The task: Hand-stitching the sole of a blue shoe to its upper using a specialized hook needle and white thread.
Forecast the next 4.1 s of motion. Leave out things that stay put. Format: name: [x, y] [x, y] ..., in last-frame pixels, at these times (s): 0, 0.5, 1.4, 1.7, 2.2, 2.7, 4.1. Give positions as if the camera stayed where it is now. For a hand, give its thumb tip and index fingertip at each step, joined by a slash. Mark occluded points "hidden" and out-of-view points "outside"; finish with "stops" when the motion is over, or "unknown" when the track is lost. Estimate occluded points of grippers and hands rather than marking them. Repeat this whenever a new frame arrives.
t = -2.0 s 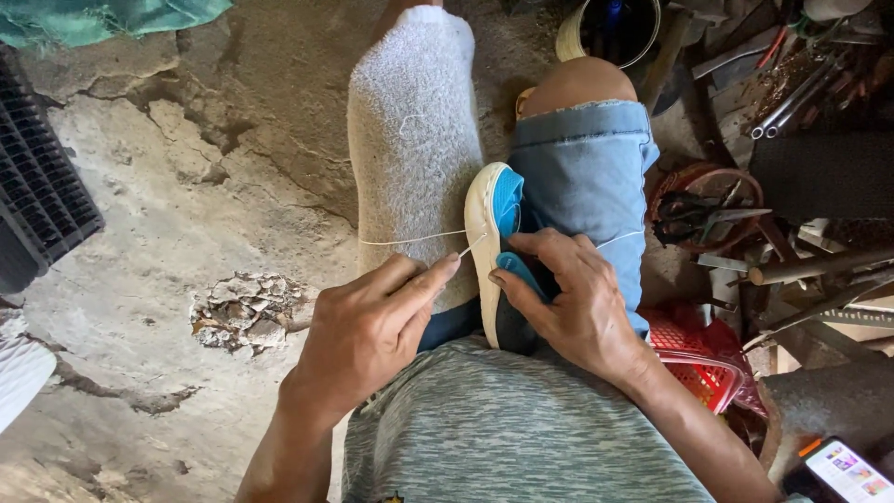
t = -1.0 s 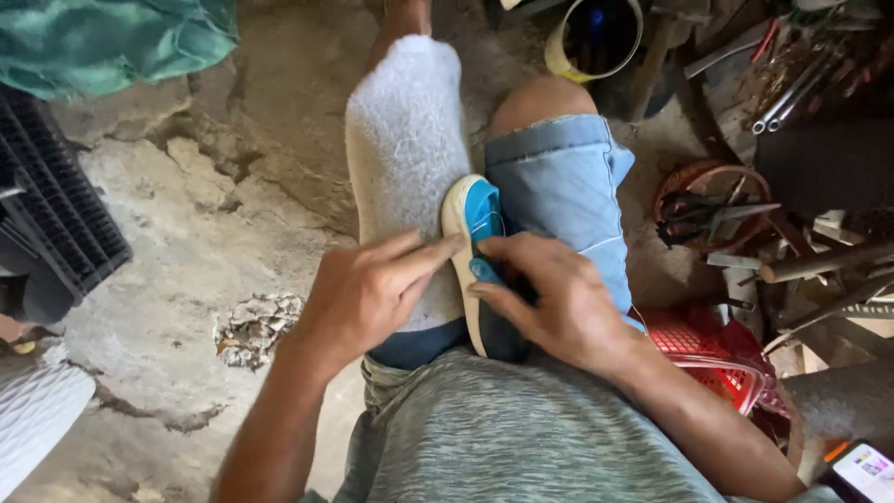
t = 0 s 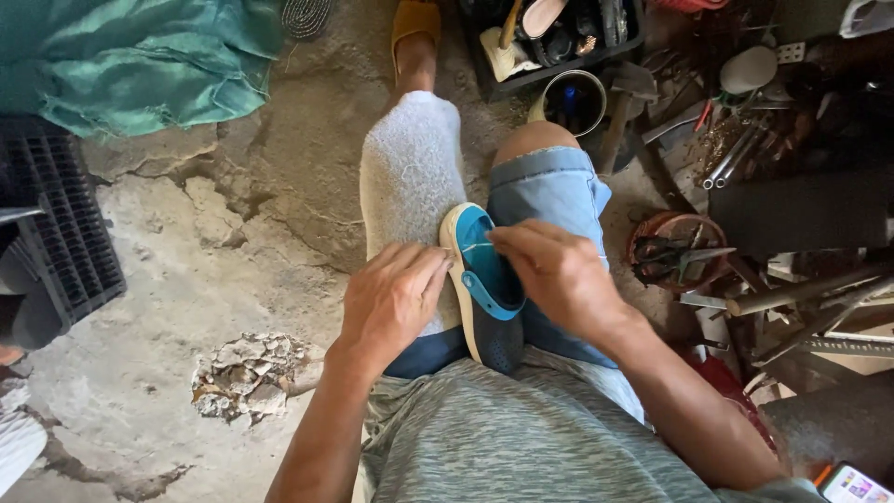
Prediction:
blue clog shoe with white sole: [486, 285] [484, 280] [499, 269] [494, 271] [479, 267] [475, 266] [493, 296]
hook needle with dark handle: [458, 251] [447, 261] [410, 282] [397, 289] [402, 306] [469, 331] [266, 307]
white thread: [478, 246] [474, 251] [533, 249] [496, 238] [464, 247] [457, 257] [468, 261]
left hand: [448, 265]/[446, 267] [455, 272]/[423, 278] [495, 279]/[435, 194] [416, 292]/[405, 272] [428, 291]/[424, 270] [468, 303]/[457, 321] [286, 282]/[281, 282]
right hand: [500, 251]/[489, 236] [497, 255]/[486, 231] [636, 235]/[638, 214] [580, 221]/[584, 189] [466, 281]/[483, 267] [467, 274]/[480, 264] [512, 258]/[534, 277]

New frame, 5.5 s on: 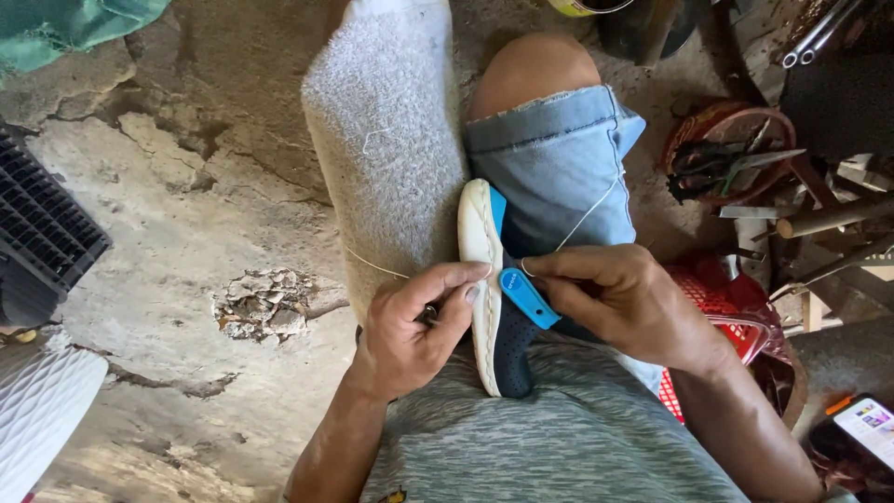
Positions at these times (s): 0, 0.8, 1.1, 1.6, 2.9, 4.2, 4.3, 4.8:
blue clog shoe with white sole: [499, 288] [492, 301] [511, 327] [532, 327] [475, 272] [473, 298] [474, 294] [476, 291]
hook needle with dark handle: [430, 313] [466, 330] [489, 368] [502, 375] [444, 270] [430, 275] [434, 273] [446, 261]
white thread: [538, 261] [547, 270] [572, 292] [589, 298] [517, 259] [472, 268] [478, 286] [466, 255]
left hand: [469, 290]/[484, 266] [448, 353]/[463, 330] [457, 397]/[472, 369] [476, 423]/[478, 396] [397, 307]/[439, 274] [425, 288]/[421, 277] [429, 280]/[427, 274] [421, 277]/[426, 267]
right hand: [543, 287]/[516, 269] [504, 348]/[512, 308] [535, 381]/[542, 332] [548, 383]/[552, 334] [462, 310]/[474, 279] [505, 293]/[504, 283] [516, 323]/[521, 318] [499, 273]/[480, 253]

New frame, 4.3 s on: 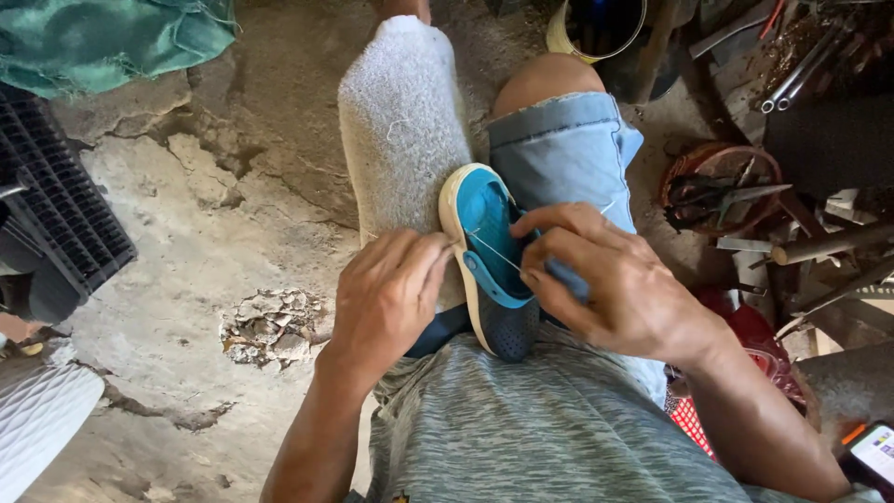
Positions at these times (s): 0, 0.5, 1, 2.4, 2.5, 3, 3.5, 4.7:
blue clog shoe with white sole: [490, 263] [491, 262] [491, 260] [488, 259] [494, 257] [491, 257] [483, 253] [512, 259]
hook needle with dark handle: [454, 245] [465, 236] [466, 239] hidden hidden [405, 278] [452, 257] [479, 296]
white thread: [494, 253] [482, 231] [485, 234] [443, 249] [456, 247] [479, 233] [574, 212] [550, 226]
left hand: [449, 250]/[447, 245] [441, 251]/[447, 240] [452, 248]/[452, 241] [501, 286]/[431, 179] [507, 286]/[432, 173] [420, 286]/[405, 241] [464, 270]/[448, 277] [492, 256]/[490, 243]
right hand: [529, 276]/[534, 275] [514, 240]/[497, 221] [503, 246]/[491, 219] [520, 244]/[494, 225] [555, 244]/[520, 233] [539, 250]/[542, 209] [466, 258]/[487, 244] [509, 267]/[523, 229]

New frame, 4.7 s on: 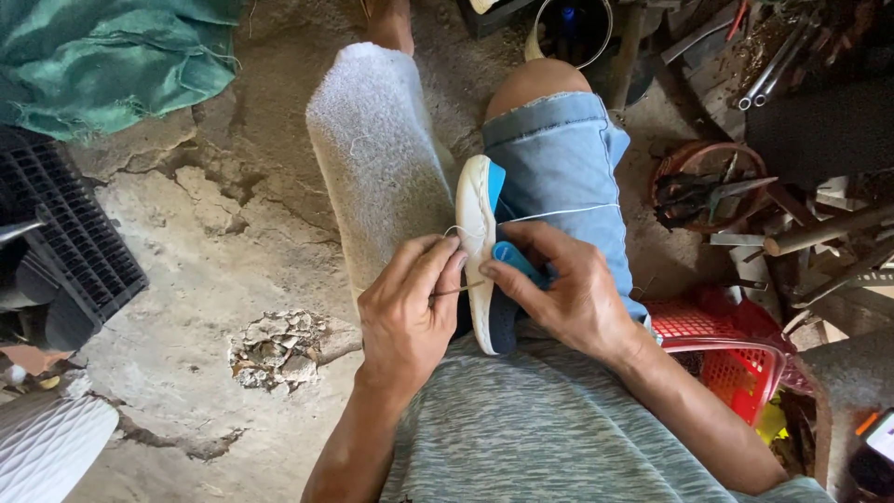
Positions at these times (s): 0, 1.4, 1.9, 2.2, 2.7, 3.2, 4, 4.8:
blue clog shoe with white sole: [486, 254] [479, 265] [479, 270] [470, 273] [480, 268] [467, 257] [475, 249] [483, 252]
hook needle with dark handle: [454, 291] [417, 267] [425, 268] [415, 288] [158, 386] [415, 280] [447, 311] [441, 293]
white thread: [517, 219] [448, 232] [448, 239] [529, 211] [438, 249] [441, 239] [497, 222] [395, 254]
left hand: [464, 252]/[462, 240] [455, 244]/[450, 247] [454, 247]/[451, 249] [457, 278]/[461, 283] [123, 359]/[127, 376] [475, 279]/[404, 194] [451, 267]/[463, 238] [449, 256]/[460, 234]
right hand: [484, 263]/[496, 227] [484, 267]/[488, 225] [486, 275]/[488, 231] [479, 277]/[477, 222] [515, 222]/[513, 201] [497, 229]/[520, 232] [582, 232]/[563, 195] [529, 261]/[510, 258]

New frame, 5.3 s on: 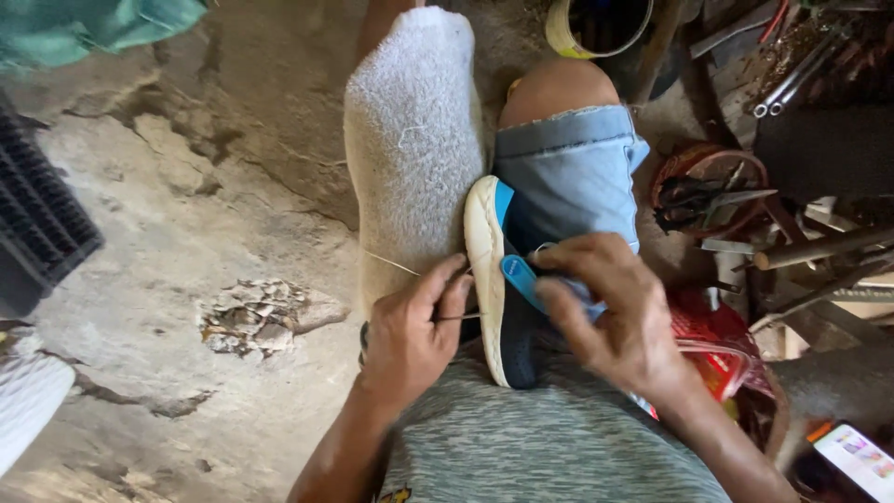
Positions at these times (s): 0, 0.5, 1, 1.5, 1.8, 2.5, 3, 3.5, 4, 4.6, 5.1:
blue clog shoe with white sole: [500, 281] [537, 315] [615, 448] outside outside [497, 282] [494, 261] [494, 260] [502, 256] [500, 263] [492, 277]
hook needle with dark handle: [454, 317] [504, 344] [545, 485] outside outside [401, 304] [461, 281] [458, 282] [485, 265] [458, 268] [452, 266]
white thread: [398, 265] [420, 300] [716, 361] [607, 313] [549, 288] [460, 250] [460, 250] [460, 250] [460, 250] [460, 250] [505, 233]
left hand: [464, 281]/[465, 258] [500, 362]/[501, 325] [543, 501]/[551, 460] outside outside [406, 310]/[406, 270] [434, 312]/[455, 279] [426, 313]/[455, 280] [449, 303]/[486, 264] [431, 282]/[454, 261] [416, 281]/[435, 262]
right hand: [542, 283]/[535, 246] [542, 361]/[545, 324] [618, 487]/[650, 451] outside outside [507, 296]/[515, 266] [498, 292]/[510, 280] [495, 294]/[512, 273] [502, 286]/[513, 269] [492, 320]/[498, 279] [600, 246]/[596, 248]

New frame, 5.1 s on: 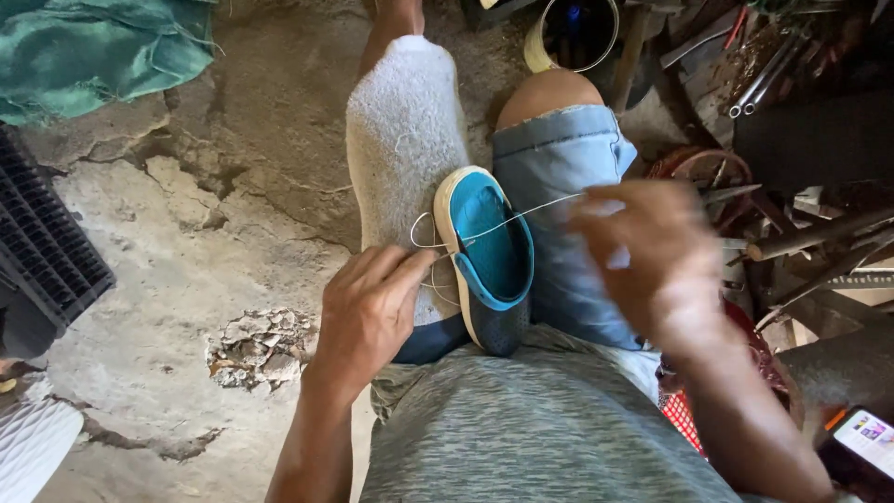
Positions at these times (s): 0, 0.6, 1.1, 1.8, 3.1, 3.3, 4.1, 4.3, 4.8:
blue clog shoe with white sole: [485, 261] [503, 274] [508, 267] [501, 265] [482, 261] [490, 260] [486, 263] stops
hook needle with dark handle: [447, 254] [453, 278] [465, 276] [465, 271] [446, 266] [451, 264] [408, 285] [343, 328] hidden
white thread: [496, 226] [513, 286] [486, 266] [480, 263] [453, 261] [453, 259] [449, 260] [425, 271] [469, 256]
left hand: [415, 270]/[431, 251] [427, 281]/[439, 273] [426, 287]/[450, 271] [439, 281]/[453, 271] [457, 271]/[422, 289] [468, 271]/[436, 277] [446, 283]/[386, 307] [377, 321]/[332, 339] [503, 291]/[405, 184]
right hand: [581, 222]/[576, 222] [589, 316]/[589, 328] [532, 258]/[518, 246] [517, 276]/[510, 252] [513, 268]/[503, 276] [516, 267]/[505, 272] [503, 258]/[500, 259] [497, 256]/[500, 268] [537, 263]/[512, 249]

